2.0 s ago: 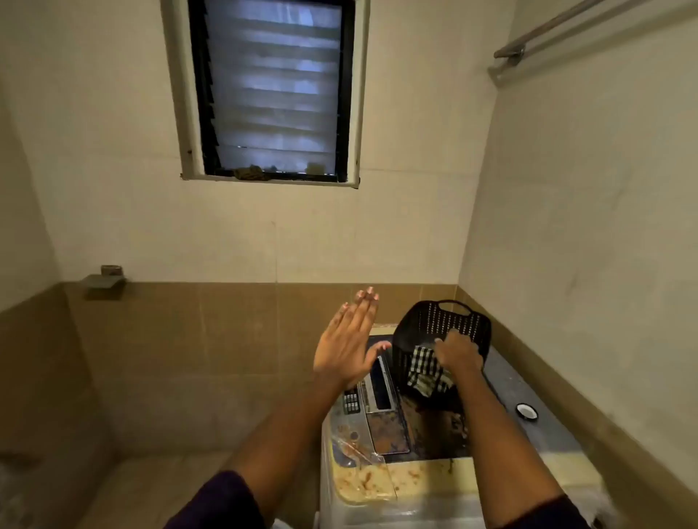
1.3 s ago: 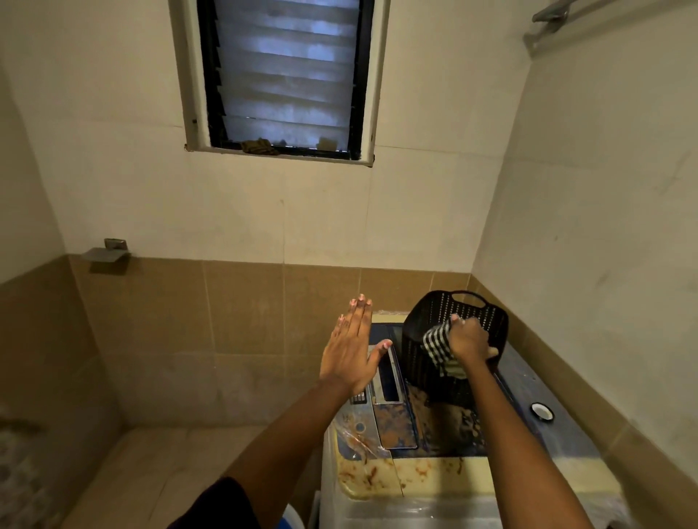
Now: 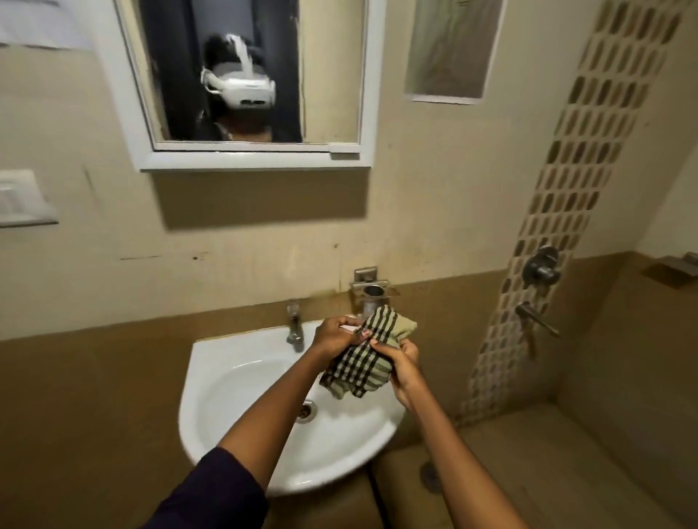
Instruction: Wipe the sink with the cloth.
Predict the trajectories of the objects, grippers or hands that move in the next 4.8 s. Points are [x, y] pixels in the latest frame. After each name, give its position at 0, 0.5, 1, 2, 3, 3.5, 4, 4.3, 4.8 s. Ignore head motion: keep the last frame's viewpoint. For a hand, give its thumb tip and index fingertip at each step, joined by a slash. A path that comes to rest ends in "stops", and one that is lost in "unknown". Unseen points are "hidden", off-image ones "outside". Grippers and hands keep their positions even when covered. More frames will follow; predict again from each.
checkered cloth: [368, 353] [397, 383] [371, 363] [315, 336] [191, 364] [235, 492] [245, 481] [319, 482] [373, 381]
left hand: [371, 334]/[364, 328] [282, 363]/[275, 362] [242, 359]/[244, 360] [231, 361]/[234, 363] [189, 351]/[178, 348] [206, 386]/[193, 371] [194, 401]/[192, 370] stops
right hand: [370, 348]/[372, 336] [385, 357]/[391, 354] [363, 333]/[371, 338] [312, 347]/[310, 335] [195, 372]/[195, 358] [239, 483]/[224, 468] [241, 487]/[230, 463] [322, 483]/[307, 465] [386, 376]/[368, 367]

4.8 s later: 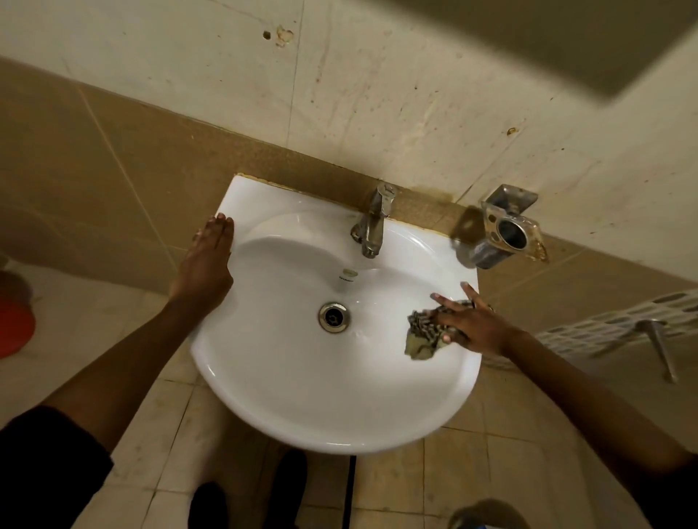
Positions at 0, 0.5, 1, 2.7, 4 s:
checkered cloth: [430, 329] [390, 392] [407, 286] [266, 277] [274, 374]
left hand: [216, 253]/[222, 218] [223, 256]/[238, 227] [244, 262]/[242, 227] [249, 254]/[243, 227] [250, 250]/[243, 227]
right hand: [451, 341]/[434, 317] [388, 392]/[392, 371] [421, 306]/[400, 297] [244, 284]/[244, 269] [295, 385]/[277, 369]

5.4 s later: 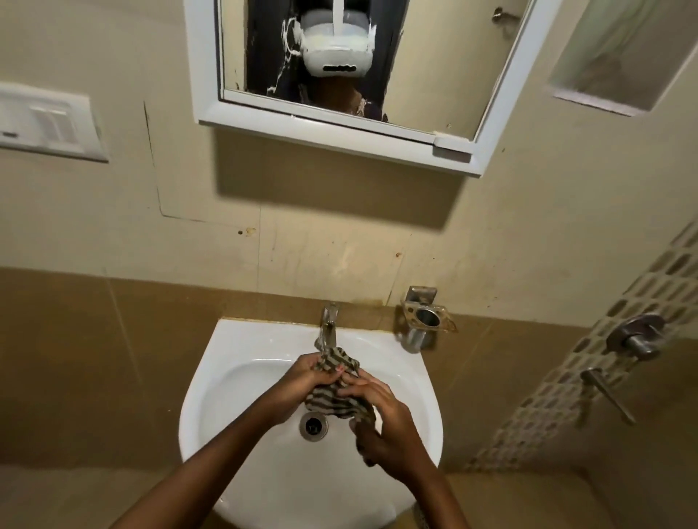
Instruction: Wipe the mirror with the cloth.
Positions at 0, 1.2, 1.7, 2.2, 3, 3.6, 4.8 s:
checkered cloth: [338, 386] [351, 397] [324, 383] outside outside outside outside
left hand: [351, 368]/[350, 367] [357, 386]/[363, 372] [348, 362]/[343, 352] outside outside outside outside
right hand: [353, 416]/[337, 388] [363, 332]/[359, 319] [320, 383]/[318, 376] outside outside outside outside

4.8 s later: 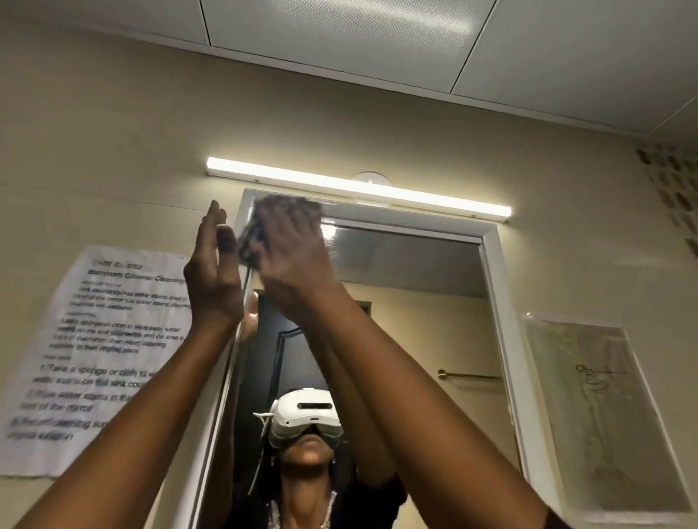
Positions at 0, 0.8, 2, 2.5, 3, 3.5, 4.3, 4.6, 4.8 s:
checkered cloth: [275, 224] [245, 359] [399, 336] [369, 480] [494, 468] outside [331, 362] outside [418, 434]
left hand: [224, 227]/[215, 201] [210, 243]/[229, 233] [255, 285]/[233, 244] [256, 283]/[232, 246] [260, 279]/[231, 246] [264, 278]/[231, 245] [255, 279]/[235, 248] [253, 280]/[235, 251] [261, 285]/[242, 253]
right hand: [250, 243]/[259, 200] [238, 398]/[211, 363] [388, 362]/[371, 326] outside/[336, 488] [482, 504]/[467, 439] outside [301, 391]/[302, 343] outside [387, 458]/[397, 403]

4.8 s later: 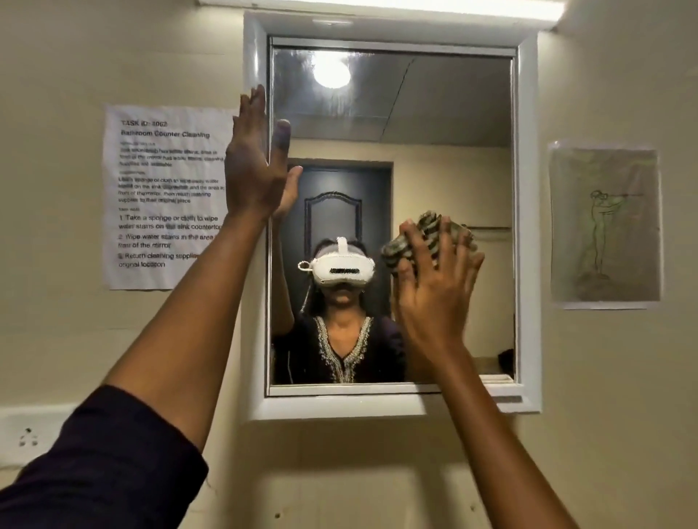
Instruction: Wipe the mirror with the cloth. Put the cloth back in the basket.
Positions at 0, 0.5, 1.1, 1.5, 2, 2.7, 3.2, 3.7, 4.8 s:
checkered cloth: [430, 242] [315, 391] [314, 394] [294, 301] [355, 360] [509, 246] [447, 402] [440, 502] hidden
left hand: [282, 122]/[258, 90] [281, 222]/[252, 183] [282, 268]/[265, 232] [251, 262]/[246, 237] [304, 304]/[279, 265] [411, 375]/[398, 325] [410, 374]/[396, 326] [441, 502]/[446, 490] unknown
right hand: [404, 259]/[414, 221] [315, 422]/[289, 396] [316, 428]/[286, 392] [290, 337]/[272, 301] [353, 394]/[333, 368] [506, 269]/[503, 231] [448, 448]/[444, 385] outside/[441, 456] unknown

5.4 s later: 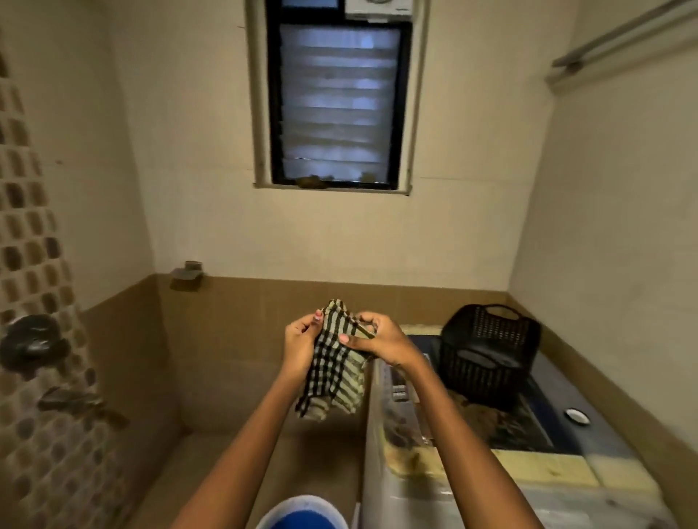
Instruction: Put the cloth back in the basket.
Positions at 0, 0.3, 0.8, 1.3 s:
checkered cloth: [334, 362] [454, 358] [489, 360] [476, 369]
left hand: [322, 319]/[335, 321] [442, 350]/[432, 319] [484, 360]/[488, 347] [468, 362]/[471, 332]
right hand: [339, 340]/[343, 326] [454, 330]/[462, 323] [498, 335]/[506, 330] [483, 369]/[491, 360]

